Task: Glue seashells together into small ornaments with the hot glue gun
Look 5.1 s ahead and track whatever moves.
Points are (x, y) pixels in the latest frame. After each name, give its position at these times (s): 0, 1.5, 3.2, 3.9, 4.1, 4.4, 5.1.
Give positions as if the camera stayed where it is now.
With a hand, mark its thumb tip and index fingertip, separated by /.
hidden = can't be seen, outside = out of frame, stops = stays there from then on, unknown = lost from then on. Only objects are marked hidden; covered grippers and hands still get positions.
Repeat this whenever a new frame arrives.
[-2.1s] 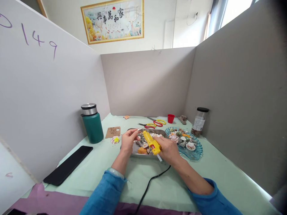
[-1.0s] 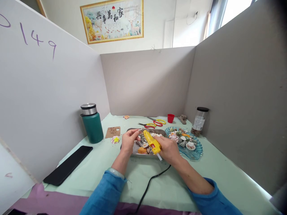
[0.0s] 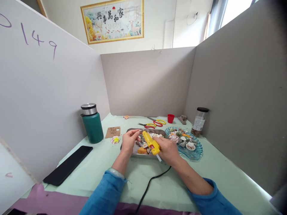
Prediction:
small patterned seashell: (140, 131) (140, 132) (134, 130) (143, 128) (144, 129) stops
small speckled seashell: hidden hidden (138, 136) (148, 129) stops
left hand: (141, 131)/(141, 130) (141, 131)/(140, 131) (133, 128)/(133, 129) (142, 129)/(143, 129) (143, 131)/(144, 130) stops
right hand: (153, 145)/(153, 141) (155, 144)/(153, 140) (142, 139)/(141, 139) (150, 132)/(149, 129) (151, 132)/(148, 129) (150, 132)/(147, 130) (150, 132)/(147, 132)

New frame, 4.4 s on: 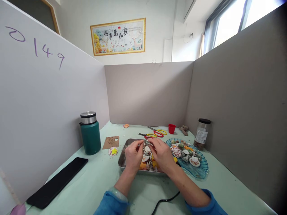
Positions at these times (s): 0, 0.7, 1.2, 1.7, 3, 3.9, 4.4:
left hand: (144, 144)/(145, 142) (144, 145)/(147, 142) (143, 144)/(142, 136) (147, 144)/(145, 141) (146, 143)/(147, 142) (145, 145)/(146, 144) (145, 144)/(145, 145)

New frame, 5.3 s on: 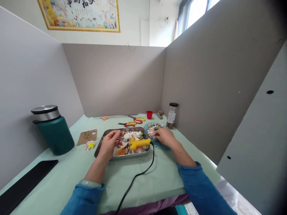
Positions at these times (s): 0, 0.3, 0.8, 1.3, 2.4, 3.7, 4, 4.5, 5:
yellow hot glue gun: (139, 143) (139, 143) (136, 144) (138, 126) (141, 128) (140, 125) (139, 128) (136, 133) (135, 134)
small white seashell: hidden hidden hidden hidden hidden (129, 134) (122, 129) stops
left hand: (121, 132)/(121, 135) (119, 132)/(120, 130) (110, 132)/(110, 131) (107, 130)/(109, 128) (119, 137)/(120, 137) (128, 135)/(127, 136) (121, 131)/(121, 131) (119, 131)/(119, 131) (118, 131)/(119, 131)
right hand: (156, 137)/(155, 137) (155, 131)/(155, 133) (141, 145)/(140, 143) (141, 131)/(139, 127) (136, 135)/(136, 132) (133, 133)/(133, 127) (133, 136)/(131, 132) (131, 139)/(131, 140) (130, 140)/(131, 141)

